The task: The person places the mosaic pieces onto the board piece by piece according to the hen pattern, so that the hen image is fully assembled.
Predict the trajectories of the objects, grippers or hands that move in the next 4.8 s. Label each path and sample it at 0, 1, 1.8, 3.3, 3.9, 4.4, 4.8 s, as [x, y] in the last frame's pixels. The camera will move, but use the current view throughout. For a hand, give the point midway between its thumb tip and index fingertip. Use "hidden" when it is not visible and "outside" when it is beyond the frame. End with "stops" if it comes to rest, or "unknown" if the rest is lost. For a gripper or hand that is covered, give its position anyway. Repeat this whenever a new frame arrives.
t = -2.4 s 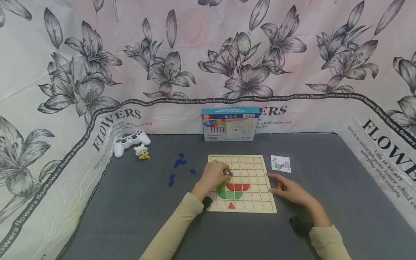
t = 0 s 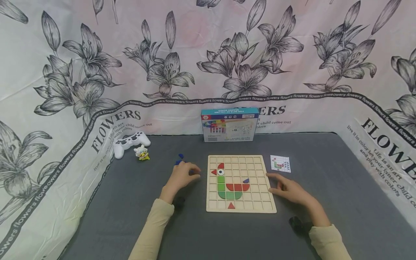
blue semicircle mosaic piece: hidden [170, 179] [188, 173] [245, 172] [252, 172] stops
left hand: [204, 173] [174, 177] [192, 173] [249, 172] [255, 171] [256, 172] [248, 170]

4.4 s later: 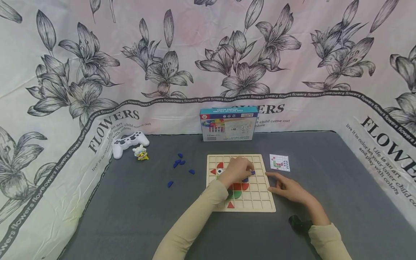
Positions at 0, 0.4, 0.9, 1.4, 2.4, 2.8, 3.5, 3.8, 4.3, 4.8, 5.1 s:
blue semicircle mosaic piece: [170, 184] [170, 184] [170, 184] [170, 184] [170, 184] [168, 185] [188, 179] [200, 177] [221, 180] [236, 180] [243, 179]
left hand: [255, 171] [247, 169] [226, 170] [206, 174] [177, 183] [173, 185] [191, 180] [204, 178] [224, 180] [239, 180] [246, 180]

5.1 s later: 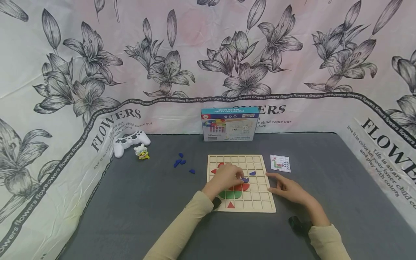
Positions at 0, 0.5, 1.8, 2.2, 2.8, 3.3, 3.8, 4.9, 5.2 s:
blue semicircle mosaic piece: [244, 178] [253, 177] stops
blue semicircle mosaic piece: [181, 155] [181, 155] [181, 155] [181, 155] [181, 155] [181, 156] [184, 154] [209, 159] [221, 164]
left hand: [246, 180] [255, 178] [238, 173] [218, 171] [190, 159] [183, 156] [188, 154] [214, 159] [225, 164]

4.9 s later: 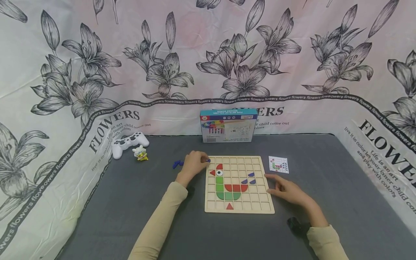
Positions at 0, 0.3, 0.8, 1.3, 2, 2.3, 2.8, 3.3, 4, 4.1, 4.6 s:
blue semicircle mosaic piece: [208, 160] [219, 165] [234, 173] [246, 181] [255, 189] stops
left hand: [213, 161] [224, 166] [238, 174] [251, 182] [258, 188] [258, 187] [242, 178] [216, 170] [190, 164] stops

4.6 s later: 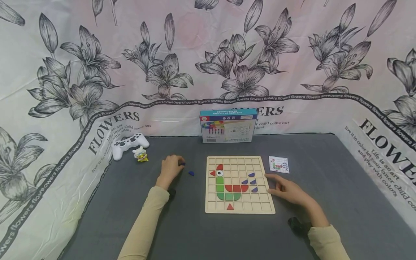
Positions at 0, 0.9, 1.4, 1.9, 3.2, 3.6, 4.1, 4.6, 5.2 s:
blue semicircle mosaic piece: [183, 164] [188, 165] [206, 165] [226, 166] [258, 167] [260, 170] stops
left hand: [188, 163] [192, 165] [210, 165] [231, 166] [261, 167] [263, 168] [263, 169] [253, 169] [226, 165]

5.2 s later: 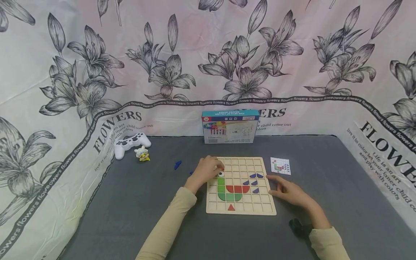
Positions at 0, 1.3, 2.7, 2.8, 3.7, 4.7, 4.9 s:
blue semicircle mosaic piece: [179, 163] [179, 162] [191, 162] [194, 161] [234, 172] [261, 179] [262, 181]
left hand: [226, 168] [186, 161] [196, 161] [200, 161] [239, 173] [264, 180] [266, 181]

